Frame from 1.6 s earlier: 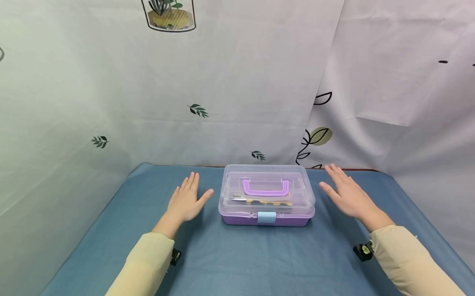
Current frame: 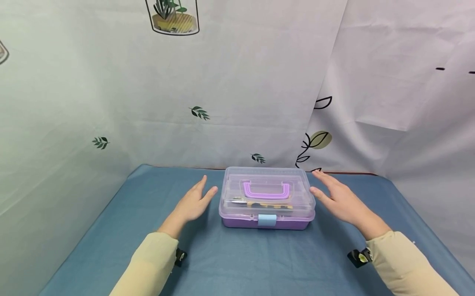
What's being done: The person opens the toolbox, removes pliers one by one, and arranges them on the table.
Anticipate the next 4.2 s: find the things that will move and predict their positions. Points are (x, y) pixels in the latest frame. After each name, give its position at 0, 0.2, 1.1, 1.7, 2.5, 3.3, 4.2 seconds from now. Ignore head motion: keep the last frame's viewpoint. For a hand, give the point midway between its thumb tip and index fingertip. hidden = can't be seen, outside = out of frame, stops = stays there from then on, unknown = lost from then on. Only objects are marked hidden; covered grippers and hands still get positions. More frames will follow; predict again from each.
left hand: (206, 182) (207, 182) (215, 183) (221, 185) stops
right hand: (310, 182) (309, 183) (306, 184) (301, 185) (288, 201) (278, 219) (271, 226)

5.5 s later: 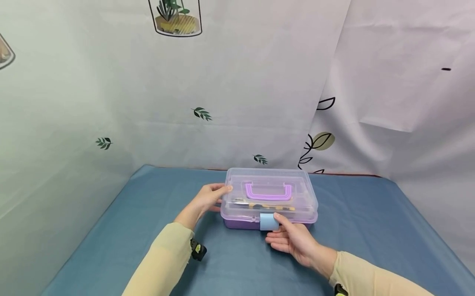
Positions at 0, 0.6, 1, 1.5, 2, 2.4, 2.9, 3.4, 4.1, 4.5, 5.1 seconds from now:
right hand: (272, 225) (273, 225) (272, 228) (273, 233) (274, 236) (274, 236) (273, 235) (274, 233) (275, 232) (275, 232) (286, 217)

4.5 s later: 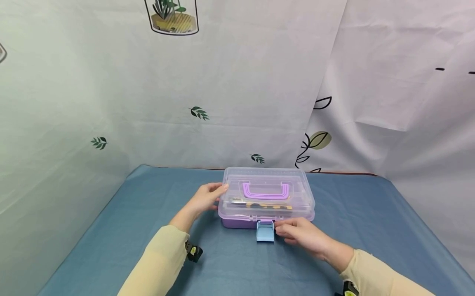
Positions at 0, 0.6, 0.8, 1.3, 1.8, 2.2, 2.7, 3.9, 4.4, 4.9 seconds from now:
left hand: (222, 186) (220, 185) (221, 188) (223, 200) (225, 203) (225, 204) (225, 203) (222, 191) (221, 185) (220, 183)
right hand: (272, 231) (283, 216) (290, 208) (301, 199) (305, 203) (301, 206) (302, 206) (304, 195) (306, 187) (310, 185)

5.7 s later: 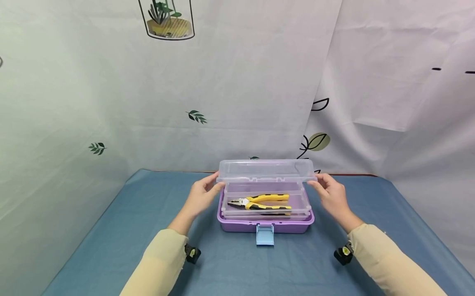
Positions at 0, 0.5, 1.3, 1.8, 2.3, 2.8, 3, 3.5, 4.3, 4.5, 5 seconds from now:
left hand: (218, 178) (218, 173) (219, 166) (219, 164) (219, 160) stops
right hand: (309, 180) (308, 176) (308, 169) (308, 166) (307, 163) (306, 162) (306, 162) (306, 157) (308, 153) (308, 156) (305, 157)

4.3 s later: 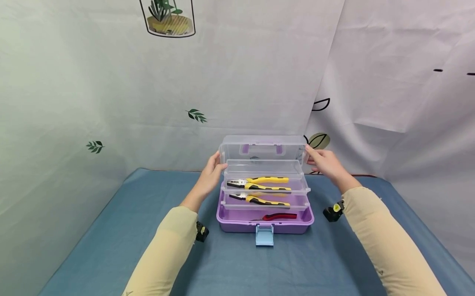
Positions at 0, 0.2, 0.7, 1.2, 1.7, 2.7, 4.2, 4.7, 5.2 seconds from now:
left hand: (218, 157) (217, 157) (218, 156) (218, 158) (217, 162) (216, 172) (215, 178) (216, 181) (216, 184)
right hand: (306, 150) (306, 152) (304, 154) (305, 154) (304, 155) (304, 164) (299, 168) stops

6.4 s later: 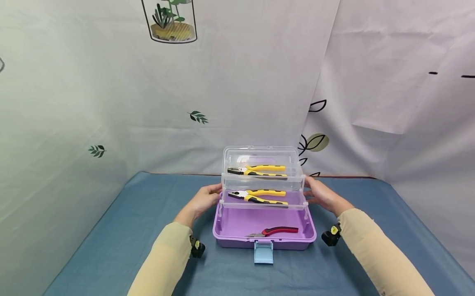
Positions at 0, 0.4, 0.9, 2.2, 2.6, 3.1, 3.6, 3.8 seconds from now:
left hand: (218, 192) (217, 197) (216, 210) (214, 219) stops
right hand: (297, 176) (297, 178) (298, 179) (302, 179) (306, 171) (298, 168) (287, 171) (281, 173)

